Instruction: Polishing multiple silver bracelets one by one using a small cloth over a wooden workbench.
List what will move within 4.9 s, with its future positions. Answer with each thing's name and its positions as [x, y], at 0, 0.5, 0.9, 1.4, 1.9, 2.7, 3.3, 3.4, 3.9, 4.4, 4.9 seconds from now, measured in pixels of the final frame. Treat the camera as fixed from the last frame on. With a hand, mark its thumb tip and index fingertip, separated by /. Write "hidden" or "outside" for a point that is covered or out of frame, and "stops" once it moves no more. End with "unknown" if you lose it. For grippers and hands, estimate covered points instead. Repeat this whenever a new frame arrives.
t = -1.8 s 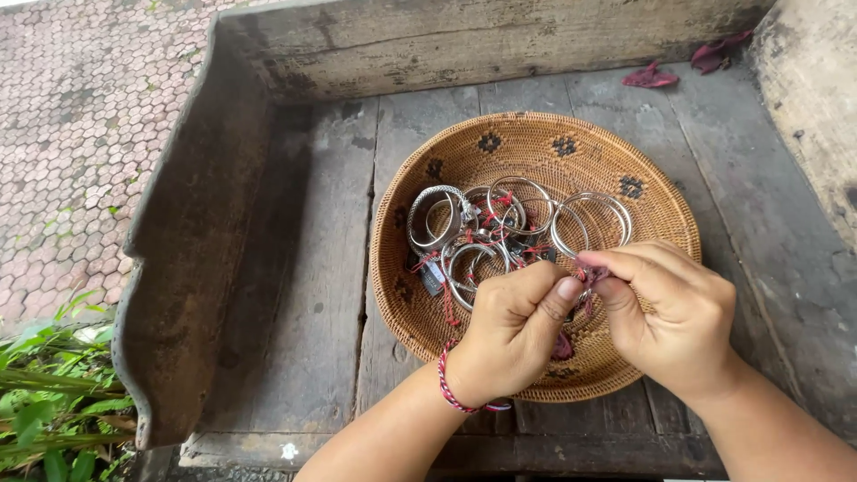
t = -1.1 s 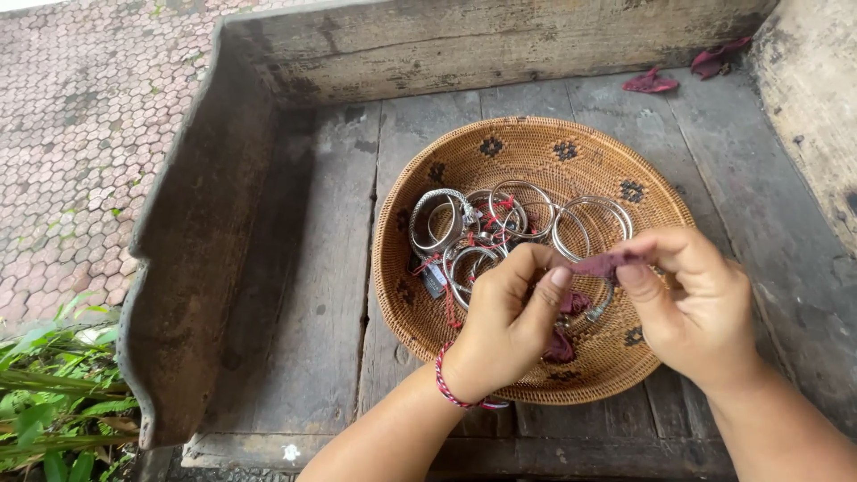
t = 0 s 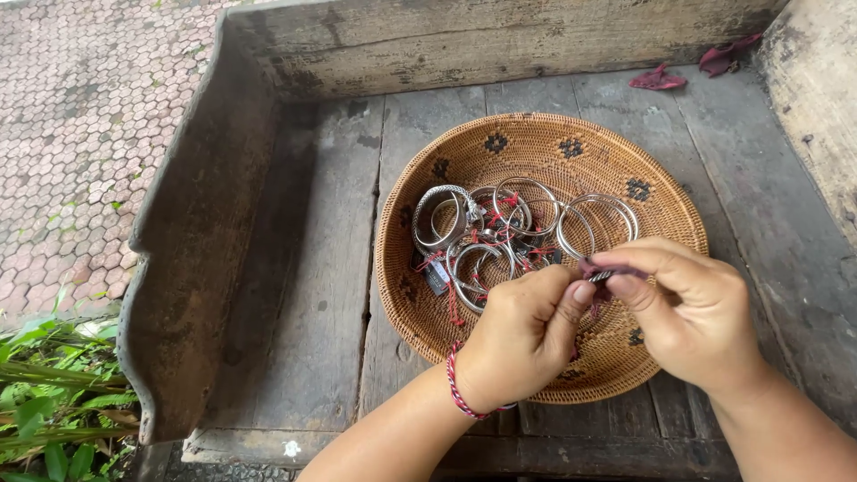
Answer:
twisted silver cuff bracelet: [597, 284] [596, 293] [595, 284] [585, 276] [581, 280] [575, 271] [581, 280] [582, 285] [597, 302] [582, 294] [574, 294]
small maroon polishing cloth: [609, 272] [587, 275] [589, 272] [618, 261] [597, 280] [624, 241] [586, 291] [587, 297] [610, 284] [580, 284] [573, 263]
left hand: [585, 290]/[584, 308] [589, 299]/[594, 294] [581, 290]/[598, 287] [547, 268]/[557, 300] [554, 275]/[559, 305] [540, 264]/[540, 307] [546, 269]/[555, 302] [551, 269]/[558, 298] [577, 286]/[569, 313] [562, 281]/[567, 288] [560, 279]/[560, 293]
right hand: [611, 280]/[599, 262] [603, 288]/[596, 272] [607, 287]/[595, 257] [636, 253]/[609, 252] [601, 302]/[593, 272] [660, 246]/[635, 236] [602, 303]/[580, 292] [602, 315]/[590, 315] [633, 272]/[623, 297] [595, 297]/[574, 258] [588, 295]/[586, 270]

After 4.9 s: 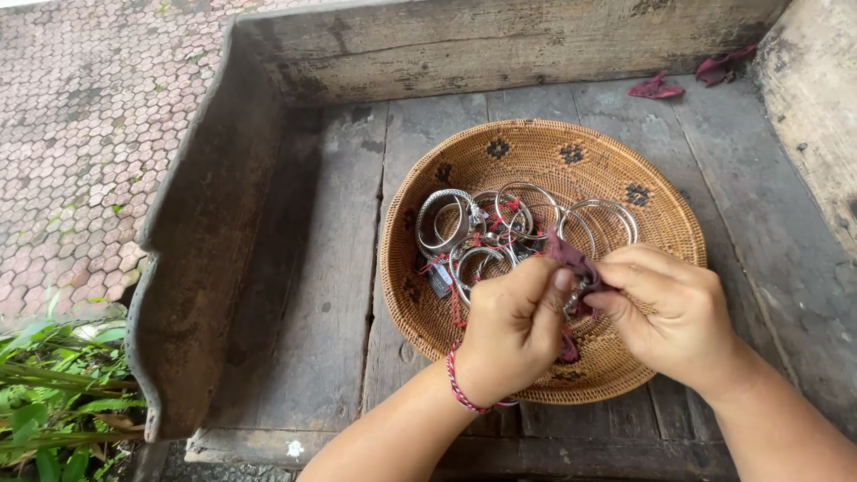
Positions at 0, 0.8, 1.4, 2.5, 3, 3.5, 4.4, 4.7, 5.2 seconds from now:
twisted silver cuff bracelet: [577, 295] [587, 310] [600, 312] [613, 302] [624, 322] [610, 325] [604, 299] [606, 300] [588, 319]
small maroon polishing cloth: [576, 265] [599, 289] [609, 301] [616, 282] [644, 259] [600, 295] [606, 276] [610, 264] [655, 264]
left hand: [564, 281]/[563, 294] [575, 286]/[547, 310] [592, 303]/[556, 328] [585, 293]/[556, 320] [589, 308]/[570, 329] [598, 317]/[567, 332] [583, 307]/[551, 334] [590, 306]/[589, 323] [574, 344]/[612, 267]
right hand: [591, 296]/[588, 272] [611, 286]/[598, 295] [620, 277]/[618, 317] [643, 271]/[621, 275] [680, 242]/[632, 244] [631, 292]/[612, 291] [632, 296]/[597, 263] [634, 282]/[617, 266] [699, 287]/[661, 257]

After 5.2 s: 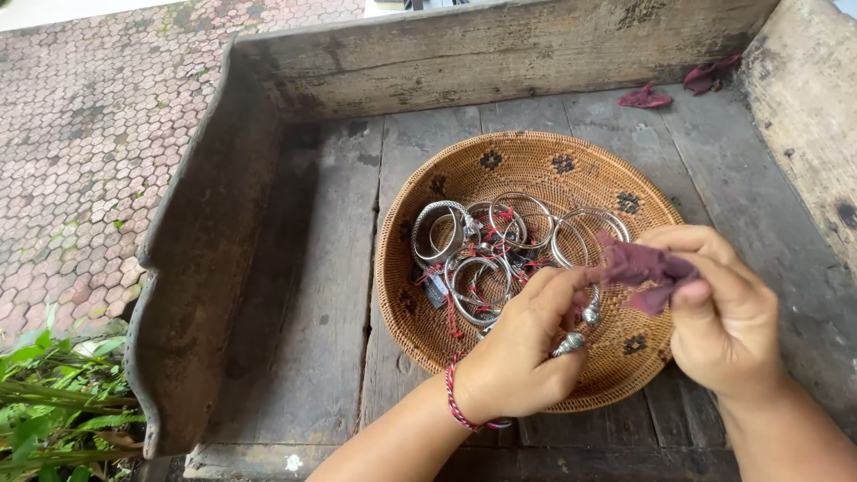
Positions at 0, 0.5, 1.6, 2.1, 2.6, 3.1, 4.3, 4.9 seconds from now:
twisted silver cuff bracelet: [580, 325] [580, 340] [572, 327] [576, 321] [587, 352] [585, 348] [592, 333] [582, 328]
small maroon polishing cloth: [643, 270] [566, 312] [650, 299] [598, 334] [568, 400] [570, 396] [582, 381] [602, 345]
left hand: [567, 351]/[602, 274] [577, 349]/[596, 305] [556, 315]/[560, 261] [563, 300]/[557, 268] [586, 312]/[597, 304] [577, 310]/[590, 295] [582, 316]/[585, 283] [580, 330]/[573, 274]
right hand: [685, 293]/[649, 264] [593, 325]/[593, 318] [686, 311]/[665, 287] [571, 360]/[573, 354] [577, 392]/[568, 372] [572, 381]/[566, 371] [586, 371]/[591, 372] [577, 358]/[580, 358]

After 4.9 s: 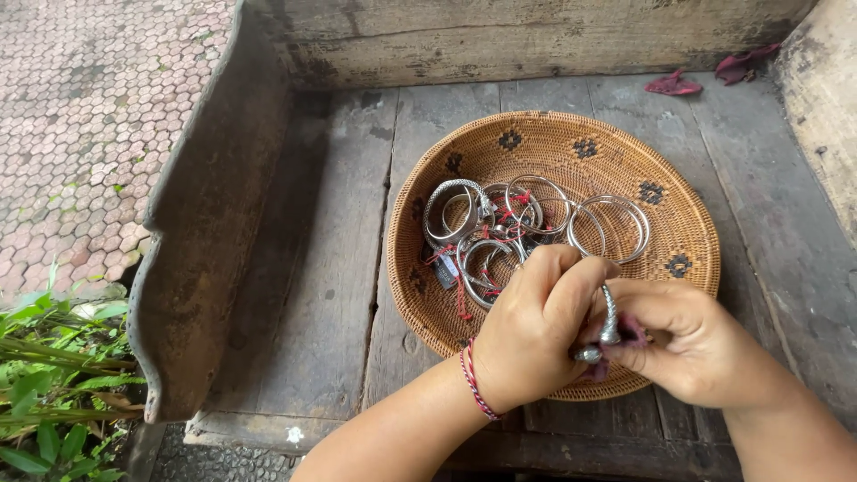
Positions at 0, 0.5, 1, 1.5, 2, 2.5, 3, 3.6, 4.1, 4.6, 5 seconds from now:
twisted silver cuff bracelet: [605, 321] [592, 324] [591, 327] [592, 333] [591, 332] [584, 308] [590, 326] [591, 314] [594, 327] [590, 328] [585, 316]
small maroon polishing cloth: [624, 340] [606, 305] [615, 307] [612, 297] [608, 297] [677, 246] [593, 291] [639, 308] [596, 309] [590, 304] [583, 346]
left hand: [602, 323]/[602, 265] [589, 328]/[592, 261] [596, 341]/[602, 277] [593, 339]/[592, 291] [593, 342]/[581, 300] [583, 339]/[584, 281] [593, 345]/[591, 295] [586, 341]/[575, 318] [598, 344]/[587, 323] [593, 348]/[593, 312] [608, 352]/[594, 321]
right hand: [597, 352]/[599, 351] [604, 322]/[611, 298] [601, 327]/[604, 306] [600, 313]/[630, 321] [598, 324]/[605, 312] [669, 264]/[666, 235] [599, 303]/[608, 298] [666, 313]/[645, 287] [613, 311]/[596, 304] [619, 317]/[599, 296] [611, 352]/[592, 327]

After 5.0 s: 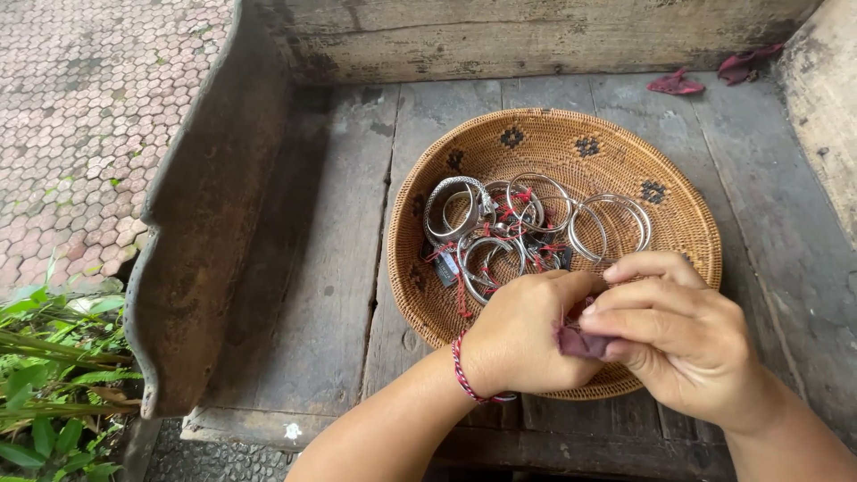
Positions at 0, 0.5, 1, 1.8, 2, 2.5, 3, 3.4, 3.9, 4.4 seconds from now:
twisted silver cuff bracelet: [587, 313] [585, 298] [591, 300] [590, 289] [592, 294] [592, 312] [598, 298] [595, 315] [587, 302] [595, 305]
small maroon polishing cloth: [584, 343] [630, 283] [583, 302] [590, 298] [595, 283] [598, 286] [655, 255] [647, 263] [613, 307] [660, 279]
left hand: [609, 349]/[595, 318] [584, 327]/[572, 308] [600, 325]/[582, 270] [588, 326]/[569, 245] [589, 307]/[569, 253] [585, 322]/[579, 244] [570, 324]/[596, 247] [604, 318]/[636, 287] [603, 315]/[616, 327] [578, 327]/[623, 327]
right hand: [613, 349]/[593, 324] [661, 295]/[640, 270] [606, 306]/[603, 298] [601, 307]/[609, 291] [607, 292]/[605, 275] [617, 297]/[626, 322] [664, 269]/[640, 250] [644, 281]/[636, 262] [618, 309]/[614, 275] [651, 280]/[642, 275]

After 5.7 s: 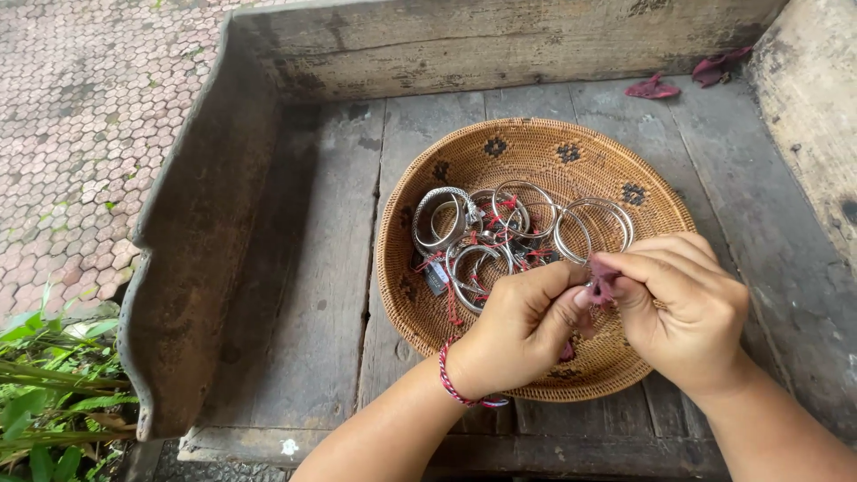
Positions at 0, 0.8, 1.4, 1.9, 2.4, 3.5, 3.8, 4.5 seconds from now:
twisted silver cuff bracelet: [589, 295] [597, 286] [596, 283] [592, 309] [599, 318] [595, 308] [593, 334] [586, 315]
small maroon polishing cloth: [601, 283] [616, 270] [610, 256] [664, 229] [598, 283] [600, 279] [599, 300] [597, 298]
left hand: [589, 295]/[597, 302] [585, 288]/[603, 292] [567, 292]/[578, 300] [567, 267]/[593, 291] [581, 283]/[583, 321] [564, 286]/[570, 299] [594, 313]/[614, 302] [584, 291]/[556, 327]
right hand: [616, 274]/[601, 257] [636, 263]/[618, 254] [626, 264]/[618, 267] [695, 237]/[667, 242] [616, 272]/[605, 281] [623, 269]/[603, 274] [621, 291]/[606, 306] [609, 283]/[591, 304]

